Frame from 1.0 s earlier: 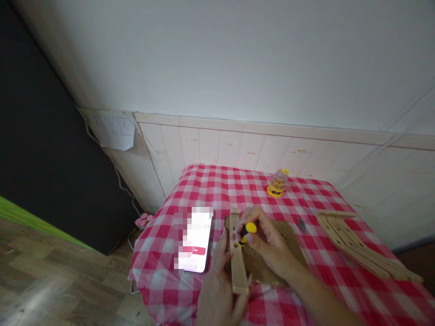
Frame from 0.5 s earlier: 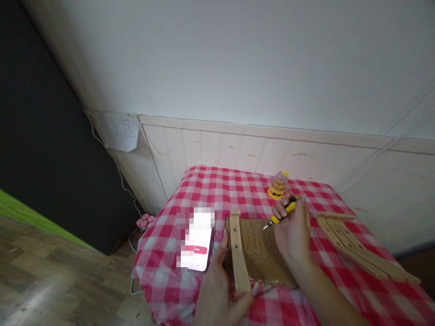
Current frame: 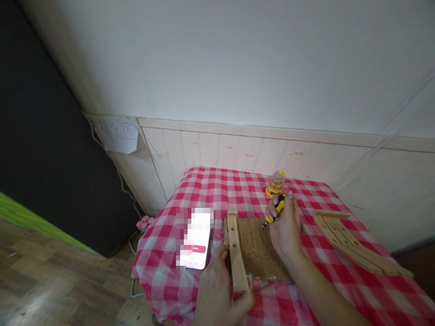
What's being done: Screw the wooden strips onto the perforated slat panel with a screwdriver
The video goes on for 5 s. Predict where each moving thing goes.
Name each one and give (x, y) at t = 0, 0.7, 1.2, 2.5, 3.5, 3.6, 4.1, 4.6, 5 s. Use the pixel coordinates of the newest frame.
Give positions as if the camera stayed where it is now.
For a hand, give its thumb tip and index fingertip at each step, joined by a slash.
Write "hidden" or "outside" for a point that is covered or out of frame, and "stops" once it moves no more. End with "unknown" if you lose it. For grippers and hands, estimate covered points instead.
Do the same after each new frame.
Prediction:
yellow and black screwdriver: (275, 211) (269, 211) (321, 208) (385, 294) (283, 301) stops
curved wooden strip: (342, 243) (342, 243) hidden (335, 244) (257, 251) (256, 251) stops
left hand: (241, 280)/(231, 244) (243, 274)/(227, 236) (243, 275)/(231, 245) (236, 272)/(228, 247) (245, 273)/(229, 233) (247, 273)/(233, 236) (245, 278)/(236, 251) (247, 275)/(232, 248) (250, 278)/(252, 248)
right hand: (293, 190)/(280, 199) (281, 192)/(271, 199) (327, 184)/(317, 183) (381, 284)/(347, 258) (278, 284)/(255, 270) (282, 286)/(255, 270) (282, 290)/(254, 270) (284, 278)/(254, 265) (275, 286)/(248, 267)

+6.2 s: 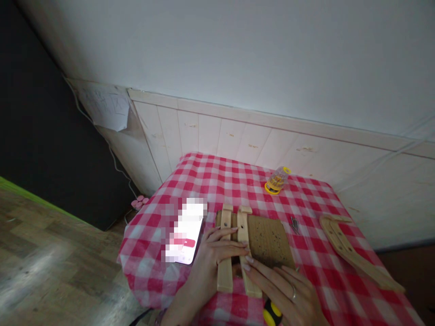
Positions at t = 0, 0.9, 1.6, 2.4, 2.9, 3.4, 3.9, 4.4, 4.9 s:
yellow and black screwdriver: (272, 313) (272, 314) (271, 314) (331, 248) (336, 242) (295, 225) (294, 227) (299, 222) (295, 221)
left hand: (238, 258)/(250, 253) (241, 259)/(250, 252) (245, 265)/(248, 251) (241, 261)/(247, 250) (235, 259)/(247, 248) stops
right hand: (274, 282)/(242, 267) (274, 284)/(243, 268) (272, 282)/(240, 269) (326, 240)/(305, 224) (331, 240)/(320, 227) (294, 224)/(292, 224) (297, 225)/(292, 226) (295, 220)/(296, 226) (286, 219)/(285, 226)

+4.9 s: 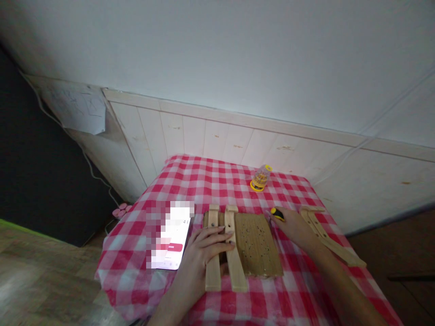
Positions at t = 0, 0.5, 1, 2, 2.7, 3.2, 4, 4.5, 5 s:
yellow and black screwdriver: (278, 215) (253, 241) (248, 249) (245, 257) (247, 253) (249, 253) (312, 224) (259, 221) (253, 222)
left hand: (222, 255)/(234, 246) (221, 261)/(233, 245) (224, 265)/(227, 244) (236, 282)/(229, 241) (245, 304)/(226, 249) (242, 305)/(226, 247) (242, 302)/(228, 246) (242, 306)/(226, 250) (244, 306)/(226, 251)
right hand: (271, 214)/(270, 220) (244, 234)/(233, 236) (238, 241)/(228, 243) (238, 236)/(231, 243) (234, 237)/(229, 244) (234, 238)/(228, 240) (345, 214)/(296, 203) (270, 206)/(252, 224) (270, 209)/(246, 226)

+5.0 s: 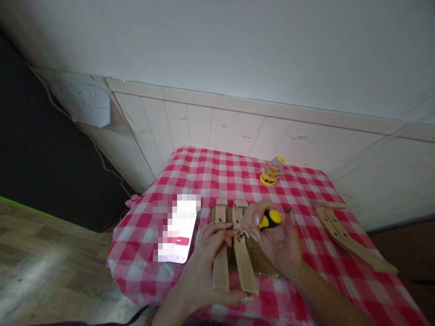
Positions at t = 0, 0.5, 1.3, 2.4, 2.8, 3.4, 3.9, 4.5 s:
yellow and black screwdriver: (266, 221) (260, 223) (260, 222) (264, 221) (258, 223) (262, 222) (262, 220) (263, 218)
left hand: (254, 308)/(235, 248) (254, 305)/(234, 249) (253, 307)/(234, 249) (253, 306)/(234, 249) (252, 306)/(236, 242) (249, 285)/(236, 238) (246, 275)/(235, 238) (247, 282)/(234, 235)
right hand: (288, 208)/(258, 225) (277, 212)/(256, 216) (276, 211)/(253, 221) (270, 221)/(259, 212) (269, 218)/(251, 216) (263, 222)/(254, 215) unknown

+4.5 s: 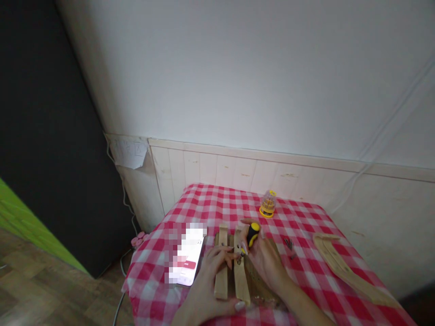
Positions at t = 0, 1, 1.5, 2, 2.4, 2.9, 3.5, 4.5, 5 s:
left hand: (246, 308)/(235, 263) (246, 311)/(235, 261) (246, 311)/(236, 265) (247, 310)/(237, 265) (246, 309)/(235, 264) (245, 305)/(235, 269) (246, 307)/(234, 270) stops
right hand: (255, 227)/(243, 224) (253, 230)/(249, 228) (257, 227)/(244, 225) (251, 234)/(249, 231) (258, 227)/(241, 225) (255, 232)/(246, 232) (252, 233)/(249, 231) (254, 231)/(246, 235) (252, 234)/(248, 231)

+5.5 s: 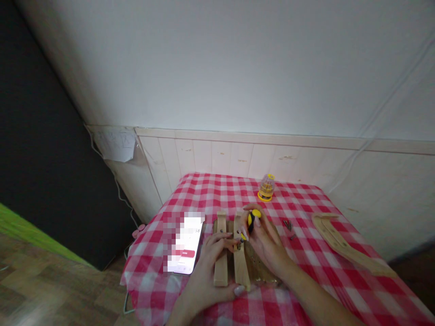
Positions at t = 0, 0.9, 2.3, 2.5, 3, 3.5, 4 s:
left hand: (248, 292)/(236, 251) (246, 290)/(242, 251) (248, 295)/(242, 253) (248, 294)/(243, 255) (249, 300)/(243, 256) (251, 300)/(244, 255) (252, 299)/(243, 252)

